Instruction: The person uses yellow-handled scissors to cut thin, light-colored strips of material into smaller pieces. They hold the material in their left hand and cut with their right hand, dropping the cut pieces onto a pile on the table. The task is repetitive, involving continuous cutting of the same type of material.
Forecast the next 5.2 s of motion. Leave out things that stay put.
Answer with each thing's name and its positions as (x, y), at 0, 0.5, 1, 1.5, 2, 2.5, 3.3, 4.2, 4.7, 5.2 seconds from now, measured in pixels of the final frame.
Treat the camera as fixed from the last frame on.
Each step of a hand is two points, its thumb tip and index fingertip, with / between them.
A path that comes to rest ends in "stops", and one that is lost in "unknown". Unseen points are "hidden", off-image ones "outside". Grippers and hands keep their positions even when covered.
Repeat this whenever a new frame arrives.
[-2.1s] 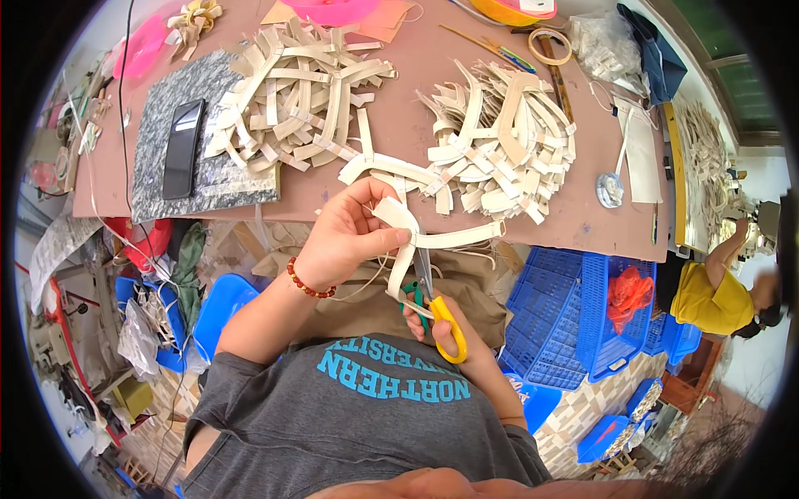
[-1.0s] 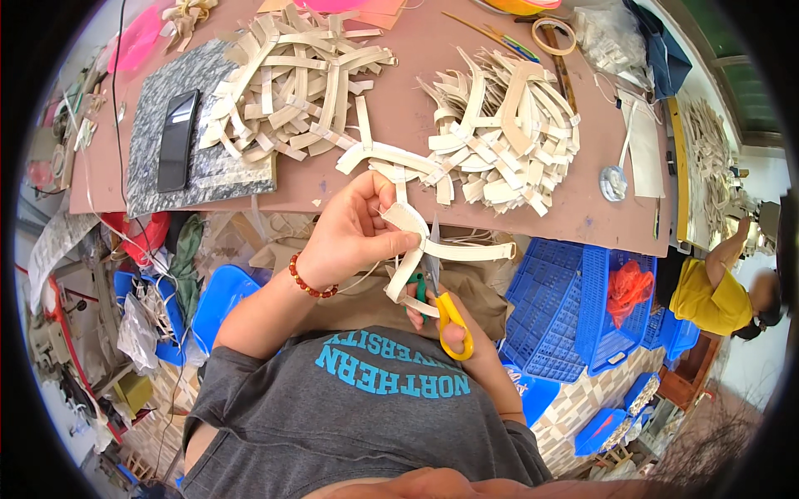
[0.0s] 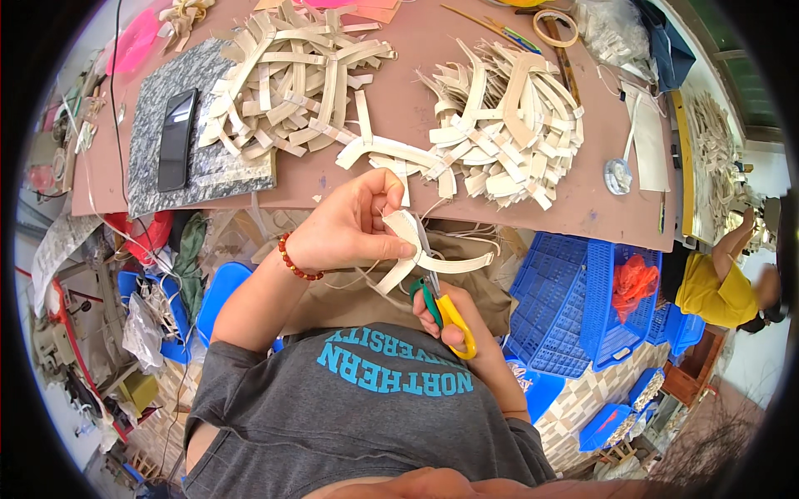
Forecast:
yellow and green handled scissors: (434, 287) (435, 292) (433, 291) (462, 264) (480, 286) (489, 235) (435, 269) (439, 277) (439, 282) (430, 286)
cream branched strap piece: (412, 256) (405, 261) (405, 267) (250, 45) hidden hidden hidden hidden hidden hidden
cream branched strap piece: (395, 150) (395, 150) (395, 150) (395, 150) (384, 159) (423, 185) (365, 171) (369, 173) (376, 171) (360, 183)
left hand: (408, 252)/(393, 209) (401, 259)/(392, 215) (400, 265)/(394, 221) (259, 49)/(251, 7) (408, 185)/(419, 175) (403, 245)/(409, 227) (403, 199)/(399, 186) (407, 210)/(402, 185) (404, 215)/(407, 186) (386, 213)/(403, 184)
right hand: (436, 328)/(418, 311) (436, 326)/(424, 317) (419, 323)/(422, 315) (449, 286)/(474, 283) (454, 284)/(476, 273) (448, 239)/(465, 232) (447, 315)/(406, 278) (464, 330)/(412, 293) (471, 329)/(414, 305) (433, 326)/(415, 314)

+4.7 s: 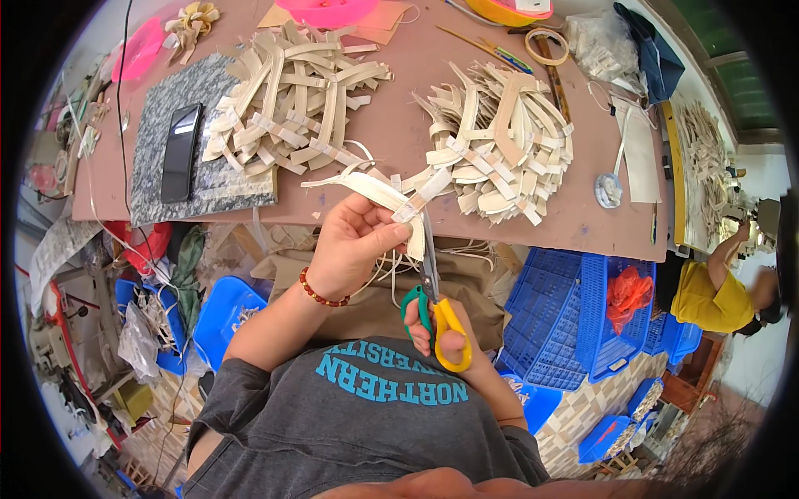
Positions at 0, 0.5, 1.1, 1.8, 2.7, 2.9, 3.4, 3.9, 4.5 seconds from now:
yellow and green handled scissors: (433, 296) (425, 299) (426, 300) (429, 305) (438, 304) (432, 307) stops
cream branched strap piece: (373, 190) (358, 201) (352, 203) (336, 208) (375, 192) (369, 197) (374, 203) (376, 201) (389, 212)
left hand: (399, 232)/(402, 205) (382, 230)/(399, 202) (384, 229)/(396, 210) (370, 233)/(382, 226) (393, 229)/(393, 199) (400, 244)/(392, 206) (399, 255)/(392, 216) (396, 261)/(399, 214) (401, 275)/(408, 231)
right hand: (463, 340)/(409, 319) (427, 337)/(410, 327) (457, 345)/(412, 330) (440, 341)/(420, 333) (428, 330)/(427, 327) (426, 316)/(419, 326) (423, 335)/(419, 331) (423, 338)/(426, 336) (417, 336)/(421, 329)

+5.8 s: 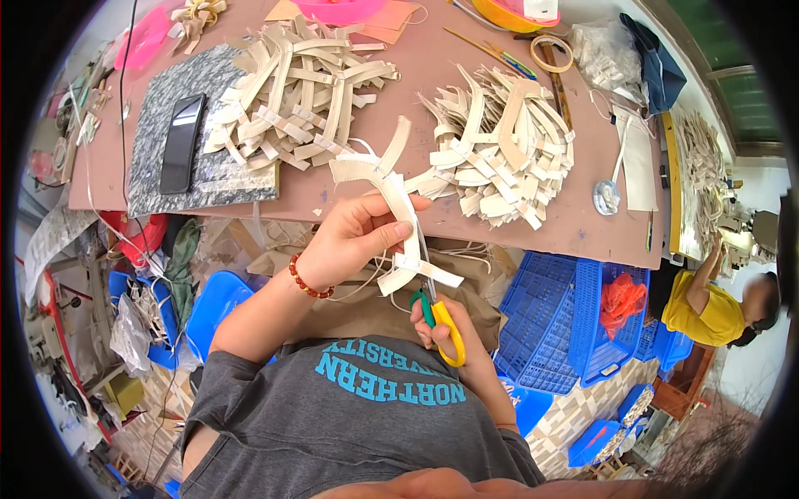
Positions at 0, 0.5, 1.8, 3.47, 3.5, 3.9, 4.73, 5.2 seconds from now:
cream branched strap piece: (402, 210) (406, 220) (410, 215) (410, 227) (410, 227) (410, 233) (398, 246) (394, 257)
left hand: (407, 235)/(423, 208) (408, 238)/(425, 213) (406, 227)/(423, 202) (401, 218)/(407, 200) (400, 215)/(406, 198) (400, 219)/(409, 202) (389, 222)/(392, 215) (387, 243)/(383, 242)
right hand: (425, 322)/(417, 321) (444, 332)/(417, 327) (444, 332)/(423, 326) (441, 329)/(420, 327) (441, 329)/(420, 327) (437, 331)/(419, 330) (420, 333)/(414, 324) (416, 341)/(423, 322)

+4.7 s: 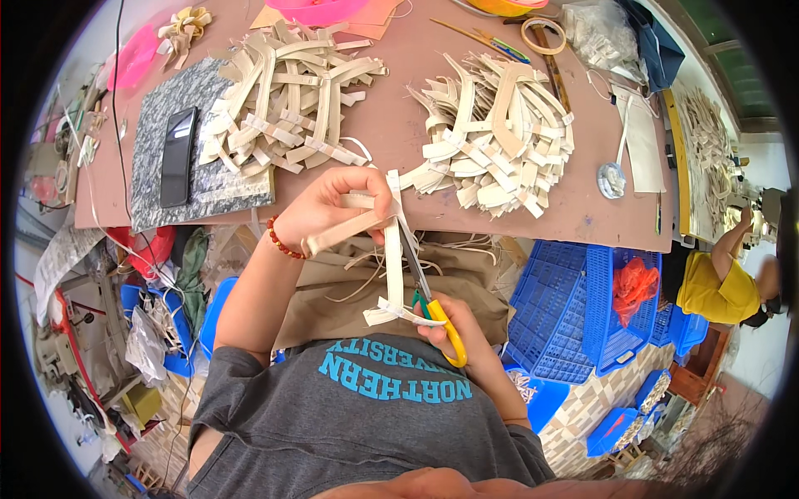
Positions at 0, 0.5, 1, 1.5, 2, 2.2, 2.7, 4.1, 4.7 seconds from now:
yellow and green handled scissors: (427, 297) (428, 300) (429, 302) (432, 289) (435, 293) (438, 296) (438, 300) (469, 272) (475, 270)
cream branched strap piece: (392, 243) (389, 255) (382, 264) (404, 236) (404, 251) (400, 256) (392, 273) hidden (352, 86)
left hand: (382, 220)/(384, 213) (381, 241)/(376, 241) (376, 249)/(379, 250) (400, 226)/(394, 185) (405, 241)/(398, 199) (402, 244)/(398, 201) (398, 265)/(404, 219) (419, 159)/(416, 149) (361, 129)/(359, 111)
right hand: (422, 331)/(419, 321) (418, 339)/(427, 318) (416, 336)/(436, 318) (418, 321)/(426, 306) (440, 327)/(422, 317) (436, 328)/(427, 322) (430, 321)/(428, 318) (451, 295)/(460, 290) (455, 288)/(461, 290)

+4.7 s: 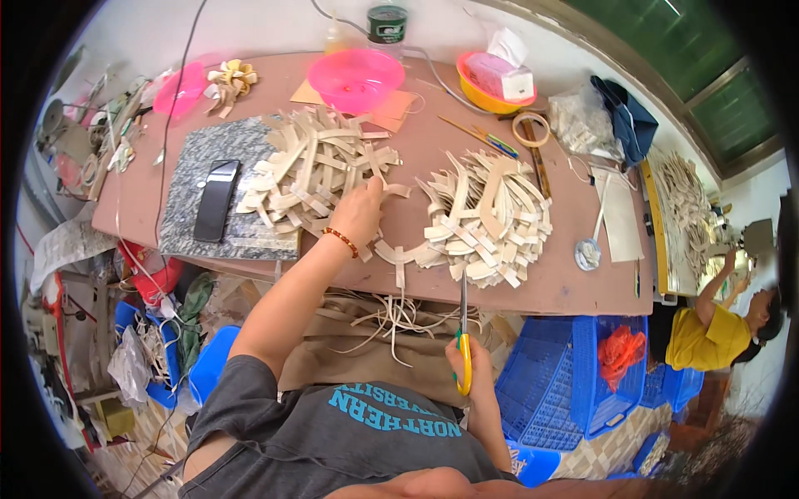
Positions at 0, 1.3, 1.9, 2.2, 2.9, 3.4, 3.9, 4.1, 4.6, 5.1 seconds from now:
yellow and green handled scissors: (463, 334) (405, 286) (346, 163) (420, 182) (465, 340) (449, 340) (431, 348) (434, 348) (434, 352) (436, 357)
cream branched strap piece: (372, 172) (328, 247) (255, 254) (304, 160) hidden hidden hidden hidden hidden hidden
cream branched strap piece: (458, 197) (458, 197) (458, 197) (458, 197) (458, 194) (399, 240) (373, 257) (374, 259) (376, 260) (380, 258)
left hand: (375, 210)/(376, 194) (317, 249)/(316, 242) (245, 288)/(239, 285) (290, 177)/(304, 172) (451, 218)/(442, 209) (412, 252)/(409, 244) (406, 276)/(393, 254) (407, 281)/(393, 256) (407, 284)/(395, 259) (407, 288)/(399, 261)
right hand: (445, 349)/(450, 352) (392, 303)/(408, 296) (325, 195)/(357, 182) (378, 201)/(399, 203) (435, 356)/(449, 353) (441, 369)/(431, 354) (443, 381)/(414, 363) (453, 383)/(414, 365) (453, 383)/(416, 371) (454, 382)/(424, 383)

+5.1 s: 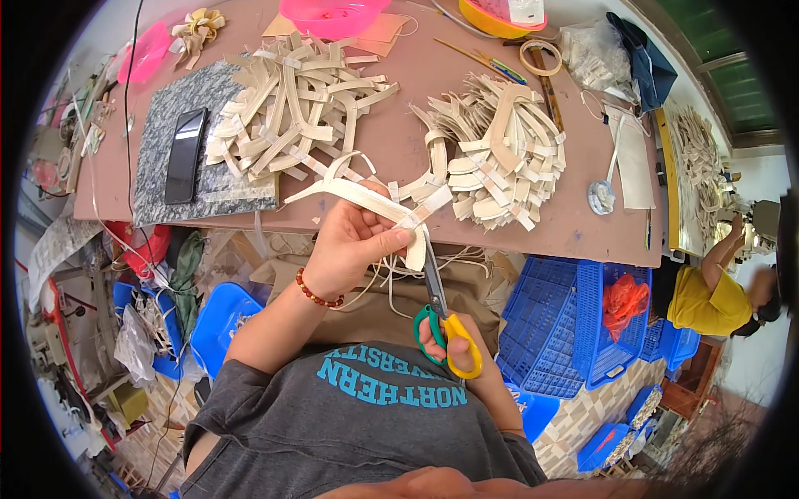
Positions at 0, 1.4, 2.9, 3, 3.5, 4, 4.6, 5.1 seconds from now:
yellow and green handled scissors: (439, 312) (435, 321) (430, 330) (434, 329) (435, 316) stops
cream branched strap piece: (368, 200) (352, 225) (333, 250) (357, 230) (399, 207) (401, 213) (402, 212) (410, 228)
left hand: (404, 233)/(393, 200) (400, 252)/(407, 246) (386, 282)/(386, 281) (394, 268)/(402, 253) (410, 254)/(415, 217) (407, 260)/(415, 221) (403, 238)/(411, 211) (413, 253)/(421, 229)
right hand: (462, 345)/(426, 340) (418, 353)/(429, 334) (423, 356)/(427, 349) (424, 354)/(431, 345) (424, 342)/(423, 337) (450, 353)/(424, 337) (427, 340)/(428, 336) (447, 349)/(421, 333)

